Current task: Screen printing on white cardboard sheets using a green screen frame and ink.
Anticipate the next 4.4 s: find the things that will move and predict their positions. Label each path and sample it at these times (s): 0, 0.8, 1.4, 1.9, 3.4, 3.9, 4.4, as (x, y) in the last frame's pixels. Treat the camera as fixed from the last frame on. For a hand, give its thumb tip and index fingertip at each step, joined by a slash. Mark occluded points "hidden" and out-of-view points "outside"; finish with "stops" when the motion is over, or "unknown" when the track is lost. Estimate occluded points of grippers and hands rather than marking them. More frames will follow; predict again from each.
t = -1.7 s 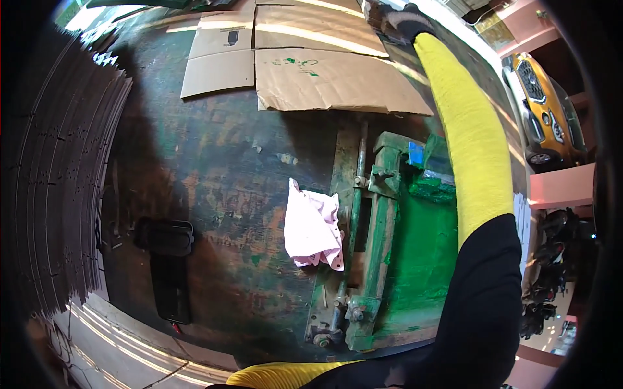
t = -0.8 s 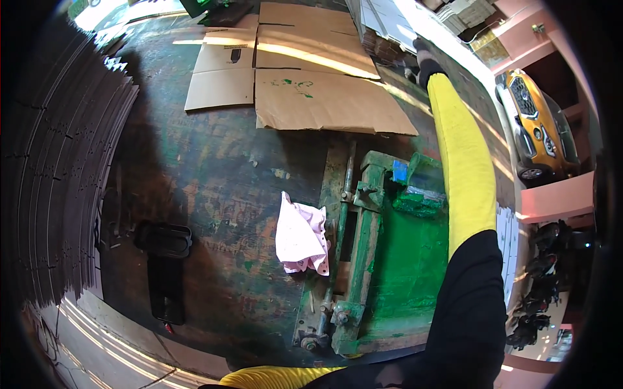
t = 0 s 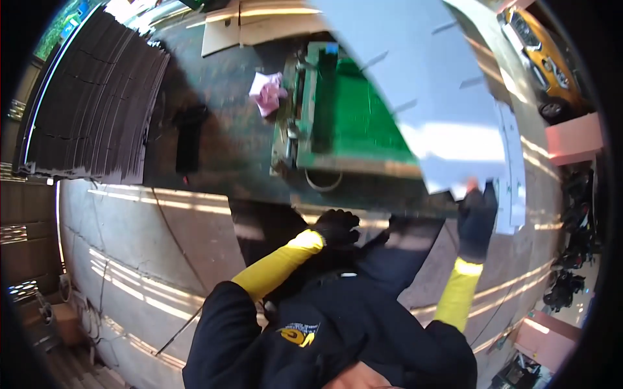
green screen printing frame: (355, 115) (355, 115) (355, 115) (355, 115) (355, 115) (355, 115) (373, 103)
bundle of white cardboard sheets: (423, 88) (382, 254) (385, 244) (384, 234) (363, 26) (549, 222) (505, 180)
left hand: (356, 236)/(353, 227) (191, 157)/(190, 143) (199, 179)/(192, 174) (204, 181)/(205, 174) (257, 183)/(234, 128) (440, 169)/(433, 150) (399, 169)/(391, 154)
right hand: (465, 179)/(462, 173) (408, 217)/(409, 201) (431, 203)/(424, 196) (434, 194)/(429, 193) (431, 262)/(450, 215) (473, 236)/(472, 225) (529, 240)/(537, 235)

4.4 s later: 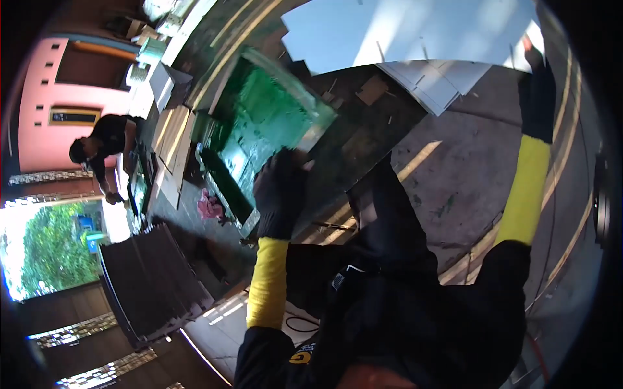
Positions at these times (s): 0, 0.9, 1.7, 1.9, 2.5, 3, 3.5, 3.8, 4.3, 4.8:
green screen printing frame: (258, 131) (182, 151) (181, 150) (182, 149) (194, 141) (186, 145) (190, 141) (203, 131) stops
roll of yellow tape: (268, 224) (268, 224) (268, 224) (268, 224) (268, 224) (268, 224) (326, 163) (384, 114) stops
bundle of white cardboard sheets: (414, 34) (274, 119) (264, 128) (260, 130) (261, 127) (246, 140) (246, 140) (246, 140) (272, 114) (273, 113)
left hand: (302, 164)/(287, 161) (223, 206)/(213, 193) (218, 211)/(204, 197) (219, 210)/(204, 195) (224, 204)/(211, 193) (214, 210)/(205, 199) (220, 206)/(206, 195) (231, 202)/(209, 190) (235, 201)/(215, 190) (234, 201)/(214, 191)
right hand: (520, 54)/(521, 35) (300, 68)/(308, 77) (305, 76)/(312, 56) (308, 82)/(318, 60) (308, 80)/(328, 69) (283, 133)/(287, 117) (328, 182)/(330, 163) (369, 114)/(382, 96) (329, 73)/(338, 68) (332, 76)/(339, 68)

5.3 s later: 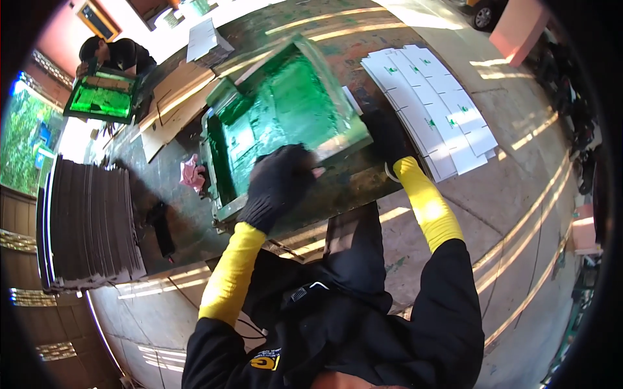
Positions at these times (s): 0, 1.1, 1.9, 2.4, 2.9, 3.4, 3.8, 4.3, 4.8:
green screen printing frame: (280, 122) (281, 144) stops
green ink-covered squeegee: (229, 101) (215, 113) (257, 102) (246, 112) (256, 117) (250, 126) (198, 148) (190, 151) (197, 180)
left hand: (315, 173)/(302, 159) (346, 180)/(330, 167) unknown
right hand: (365, 125)/(362, 123) (253, 98)/(257, 74) (293, 90)/(308, 74) (289, 100)/(309, 87) (292, 111)/(305, 93) (288, 115)/(300, 104) (227, 142)/(237, 123) (224, 135)/(236, 114) (237, 167)/(242, 149)

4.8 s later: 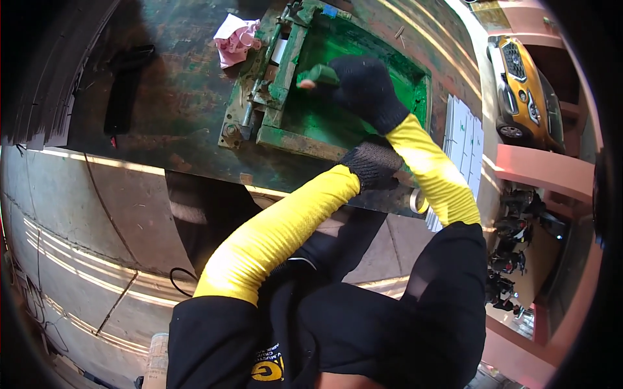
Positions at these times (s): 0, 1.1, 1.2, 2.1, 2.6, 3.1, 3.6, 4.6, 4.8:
green screen printing frame: (349, 97) (349, 97) (349, 97) (389, 54) outside outside outside outside outside
green ink-covered squeegee: (320, 82) (358, 22) (365, 21) (460, 64) stops
bundle of white cardboard sheets: hidden hidden hidden hidden (409, 116) (409, 116) (409, 116) (390, 106) (365, 90)
white slotted cardboard sheet: hidden hidden hidden (393, 99) (361, 82) (359, 79) (449, 114) (457, 168) (457, 168)
left hand: (387, 184)/(389, 167) (390, 183)/(389, 166) (389, 186)/(389, 168) (420, 166)/(409, 144) (400, 142)/(386, 92) (390, 133)/(372, 78) (380, 118)/(359, 66) (399, 118)/(375, 76) (400, 122)/(379, 81)
right hand: (309, 84)/(329, 71) outside/(353, 8) outside/(356, 1) (392, 114)/(407, 90) (362, 116)/(372, 55) (360, 118)/(365, 56) (433, 142)/(470, 112) (383, 100)/(406, 83) (342, 70)/(365, 54)

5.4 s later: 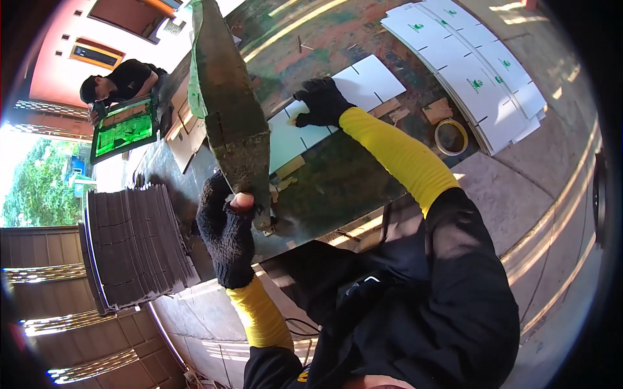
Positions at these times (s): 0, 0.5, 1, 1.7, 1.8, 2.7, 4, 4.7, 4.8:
green screen printing frame: (229, 107) (234, 108) (278, 98) (323, 128) stops
green ink-covered squeegee: (218, 114) (218, 114) (218, 114) (218, 114) (218, 114) (256, 106) (301, 123) (231, 157) (236, 170)
bundle of white cardboard sheets: (321, 110) (321, 112) (367, 85) (318, 115) stops
left hand: (246, 192)/(234, 170) (241, 194)/(231, 174) (301, 172)/(283, 165) (386, 165)/(371, 149) (391, 164)/(375, 149) (393, 163)/(380, 149) (393, 163)/(378, 147) (394, 160)/(386, 145) (394, 157)/(385, 143)
right hand: (296, 124)/(297, 95) (372, 80)/(379, 59) (402, 87)/(394, 79) (402, 80)/(395, 75) (383, 67)/(378, 58) (293, 80)/(312, 59) (330, 105)/(337, 85) (255, 140)/(262, 117) (264, 153)/(269, 130)

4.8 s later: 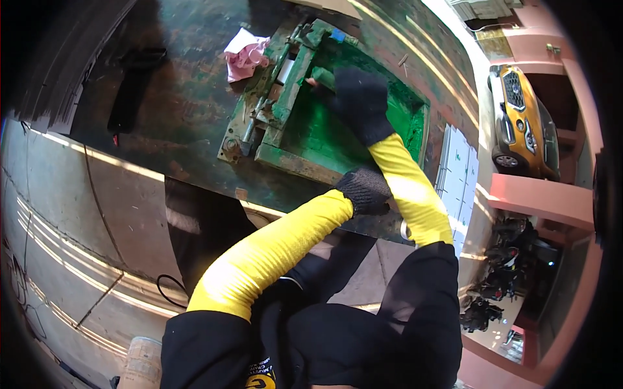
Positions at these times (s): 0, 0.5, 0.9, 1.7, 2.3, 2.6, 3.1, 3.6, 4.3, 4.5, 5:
green screen printing frame: (343, 112) (343, 112) (343, 112) (343, 112) (373, 97) (368, 35) (347, 8) (344, 7) (365, 31) (358, 19) outside
green ink-covered squeegee: (324, 84) (334, 61) (323, 106) (381, 51) (381, 51) hidden hidden hidden hidden hidden hidden
bundle of white cardboard sheets: (408, 148) (408, 148) (408, 148) (408, 148) (408, 148) (408, 148) (408, 148) (408, 148) (408, 148) (397, 135) (377, 125)
white slotted cardboard sheet: hidden hidden hidden hidden hidden (412, 151) (416, 150) (498, 198) (487, 237) stops
left hand: (385, 208)/(386, 192) (385, 205)/(388, 191) (379, 207)/(382, 191) (381, 211)/(380, 192) (394, 195)/(393, 182) (404, 177)/(399, 146) (395, 157)/(392, 102) (401, 149)/(397, 100) (404, 170)/(405, 132) (399, 161)/(393, 118) (410, 157)/(383, 106)
right hand: (311, 86)/(339, 80) (326, 59)/(349, 56) (320, 106)/(334, 98) (409, 29)/(413, 30) (398, 126)/(410, 106) (344, 134)/(358, 73) (348, 140)/(360, 74) (438, 172)/(471, 149) (432, 168)/(453, 160) (404, 165)/(413, 151) (394, 115)/(411, 107)

